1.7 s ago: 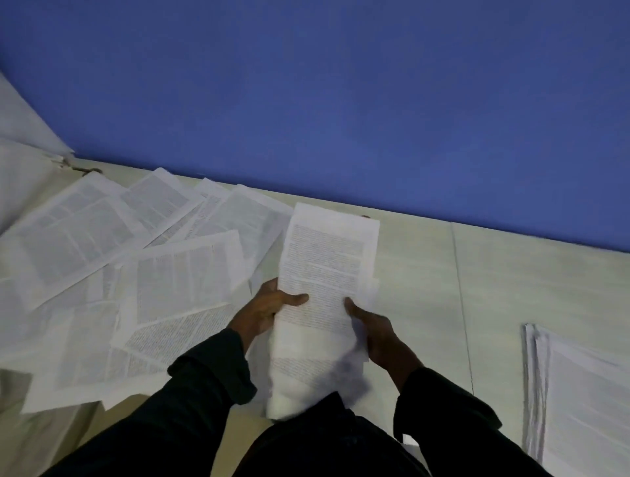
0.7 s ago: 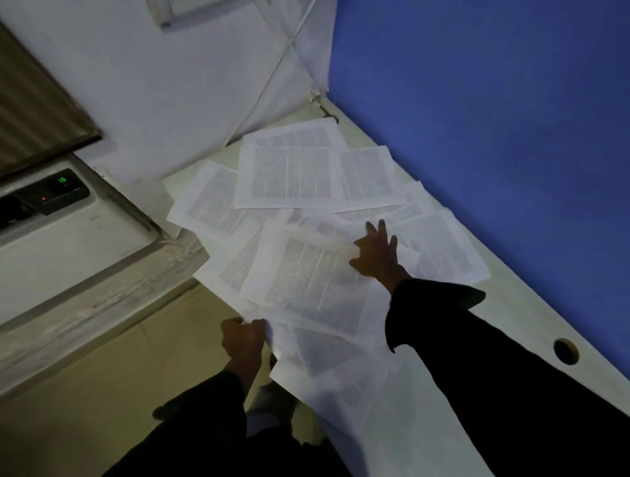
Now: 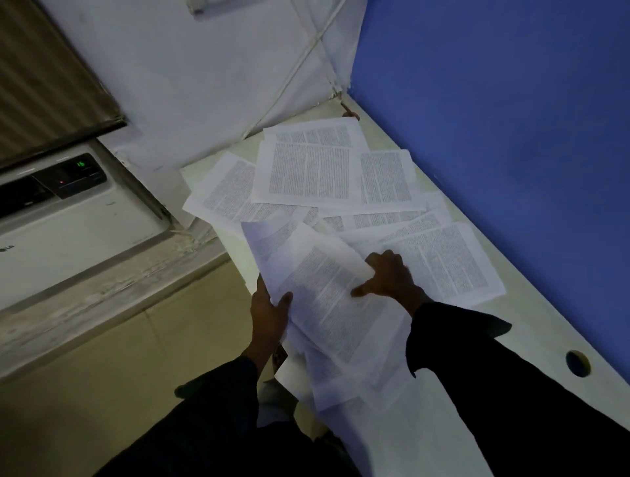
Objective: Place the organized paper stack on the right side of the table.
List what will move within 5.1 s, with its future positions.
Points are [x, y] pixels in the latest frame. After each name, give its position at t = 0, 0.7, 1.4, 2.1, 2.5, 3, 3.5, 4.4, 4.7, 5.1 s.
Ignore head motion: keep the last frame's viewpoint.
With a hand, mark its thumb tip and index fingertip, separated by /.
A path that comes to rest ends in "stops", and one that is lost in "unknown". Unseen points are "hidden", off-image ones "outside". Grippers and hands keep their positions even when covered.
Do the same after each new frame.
bundle of printed papers: [325, 310] [364, 310] [386, 355] [419, 389] [455, 400] [445, 409] [479, 393] [451, 348] [449, 339] [443, 380]
left hand: [293, 285]/[271, 270] [289, 271]/[285, 277] [347, 318]/[346, 320] [406, 394]/[399, 372] [403, 370]/[407, 368] [429, 373]/[417, 374] [443, 396]/[453, 383] [433, 367]/[438, 354] [436, 371]/[440, 356] [420, 326]/[428, 327]
right hand: [350, 297]/[368, 266] [415, 313]/[422, 316] [436, 373]/[451, 375] [439, 421]/[448, 418] [489, 438]/[488, 431] [479, 465]/[473, 458] [501, 442]/[491, 424] [476, 437]/[483, 410] [463, 419]/[472, 392] [489, 456]/[485, 420]

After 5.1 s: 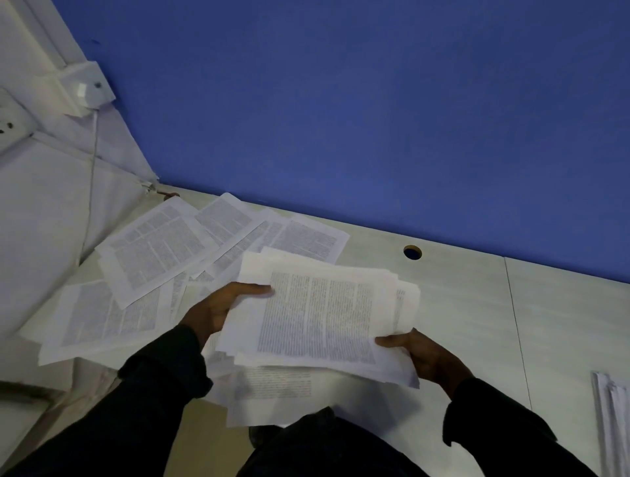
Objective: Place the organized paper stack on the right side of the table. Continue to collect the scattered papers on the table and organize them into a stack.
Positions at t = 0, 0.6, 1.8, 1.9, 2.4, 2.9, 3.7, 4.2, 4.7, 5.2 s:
bundle of printed papers: [317, 318] [363, 305] hidden hidden hidden hidden hidden hidden hidden hidden
thick stack of printed papers: [614, 427] [614, 427] outside outside outside [471, 369] [395, 339] [399, 332] stops
loose bunch of printed papers: [235, 327] [235, 327] [235, 327] [235, 327] [235, 327] [235, 327] [235, 327] [255, 334] [261, 321] [255, 297]
left hand: [271, 293]/[282, 291] [332, 307]/[330, 299] outside/[586, 444] outside/[605, 447] outside [455, 374]/[442, 354] [347, 351]/[335, 346] [259, 381]/[226, 388] [233, 361]/[208, 350] [208, 315]/[207, 313]
right hand: [373, 341]/[368, 324] [378, 336]/[378, 329] outside outside outside [522, 432]/[512, 413] [363, 402]/[365, 429] [281, 348]/[314, 328] [283, 336]/[301, 330] [273, 294]/[290, 314]

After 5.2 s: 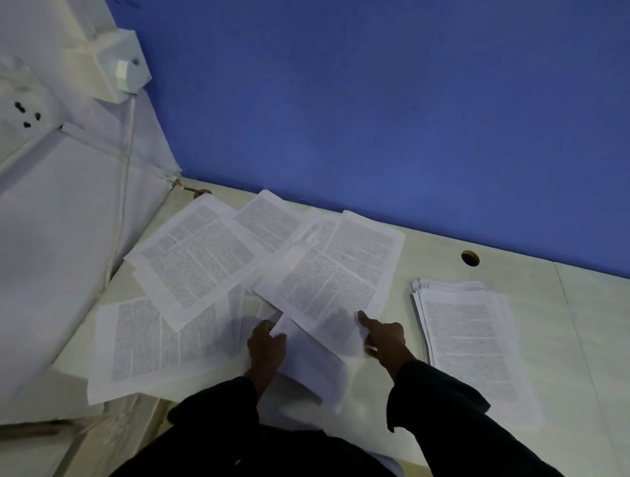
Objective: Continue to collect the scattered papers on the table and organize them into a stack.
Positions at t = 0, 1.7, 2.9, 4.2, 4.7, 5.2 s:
loose bunch of printed papers: [317, 310] [302, 277] [327, 299] [360, 303] [362, 317] [354, 320]
printed paper sheet: [199, 268] [199, 268] [221, 266] [287, 295] [315, 261] [333, 296]
left hand: [283, 337]/[281, 335] [296, 240]/[275, 225] [305, 248]/[285, 231] [306, 262]/[297, 255] [299, 242]/[295, 240] [329, 254]/[323, 254]
right hand: [353, 312]/[366, 331] [321, 253]/[354, 256] [356, 284]/[365, 289] [388, 291]/[395, 292] [394, 302]/[403, 301] [392, 306]/[395, 301]

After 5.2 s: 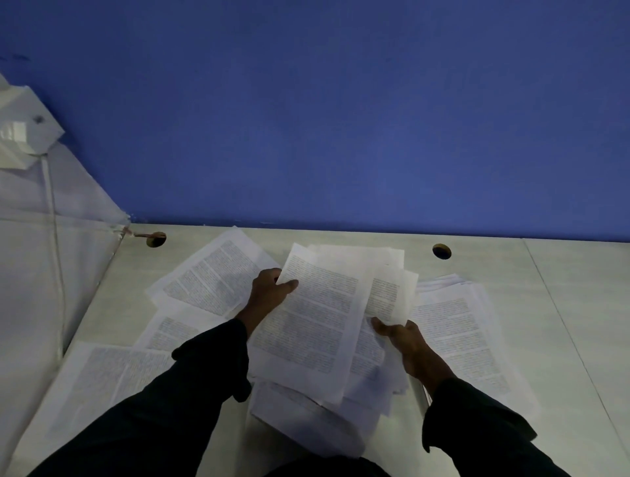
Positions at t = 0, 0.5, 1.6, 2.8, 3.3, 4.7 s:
loose bunch of printed papers: [335, 344] [325, 347] [282, 306] [309, 344] [312, 330] [318, 332]
left hand: [296, 281]/[291, 281] [311, 306]/[306, 297] [263, 290]/[261, 290] [279, 332]/[275, 327] [284, 328]/[273, 320] [284, 328]/[281, 319]
right hand: [369, 323]/[373, 316] [369, 297]/[362, 299] [357, 363]/[367, 354] [379, 342]/[374, 344] [374, 349]/[368, 347] [369, 327]/[366, 337]

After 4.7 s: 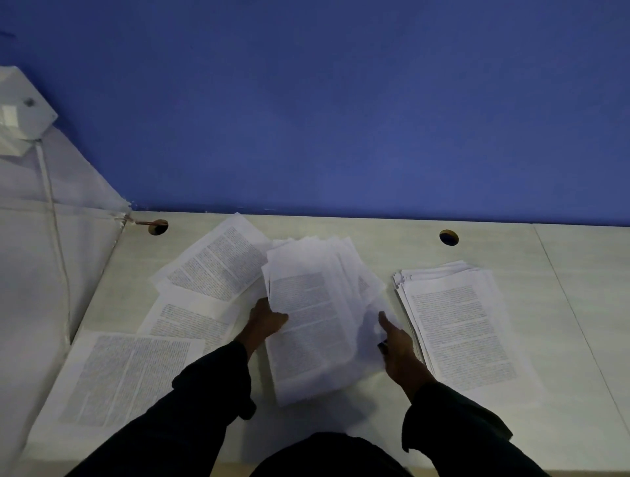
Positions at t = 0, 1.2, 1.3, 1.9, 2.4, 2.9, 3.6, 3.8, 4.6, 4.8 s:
loose bunch of printed papers: [323, 320] [319, 328] [316, 328] [261, 333] [310, 336] [307, 340] [289, 313] [275, 302] [265, 305] [272, 332]
printed paper sheet: [123, 382] [123, 382] [123, 382] [98, 393] [165, 369] [212, 322] hidden hidden hidden hidden
printed paper sheet: [219, 264] [219, 264] [219, 264] [219, 264] [219, 264] [219, 264] [204, 256] [216, 253] hidden hidden
left hand: [289, 316]/[286, 307] [298, 310]/[289, 305] [300, 311]/[290, 302] [191, 373]/[144, 369] [211, 362]/[216, 315] [232, 328]/[220, 319] [225, 277]/[214, 276] [212, 272]/[187, 261] [232, 285]/[242, 294] [215, 288]/[245, 307]
right hand: [374, 315]/[372, 324] [367, 311]/[364, 323] [348, 306]/[353, 312] [285, 326]/[293, 319] [338, 333]/[349, 336] [327, 339]/[345, 343] [312, 313]/[323, 311] [300, 296]/[312, 293] [291, 302]/[296, 296] [298, 328]/[309, 312]

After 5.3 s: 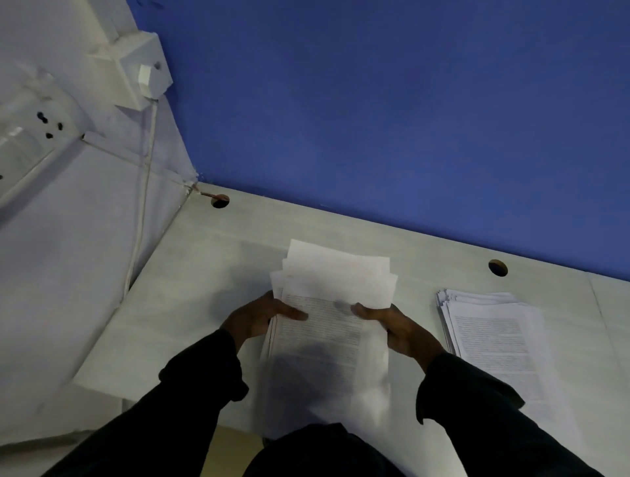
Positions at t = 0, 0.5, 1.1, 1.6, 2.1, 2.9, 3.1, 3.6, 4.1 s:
loose bunch of printed papers: [330, 339] [332, 356] [326, 338] [331, 346] [339, 345] [334, 356] stops
left hand: [304, 321]/[313, 303] [316, 352]/[312, 341] [309, 328]/[312, 315] [314, 353]/[319, 338] [328, 295]/[324, 295] [318, 272]/[311, 282] [317, 282]/[310, 290] [319, 279]/[314, 286] [326, 358]/[323, 344]
right hand: [353, 307]/[348, 300] [345, 371]/[346, 357] [352, 351]/[348, 338] [346, 355]/[347, 338] [352, 324]/[354, 307] [379, 283]/[377, 302] [377, 286]/[382, 308] [374, 285]/[377, 306] [353, 347]/[359, 341]

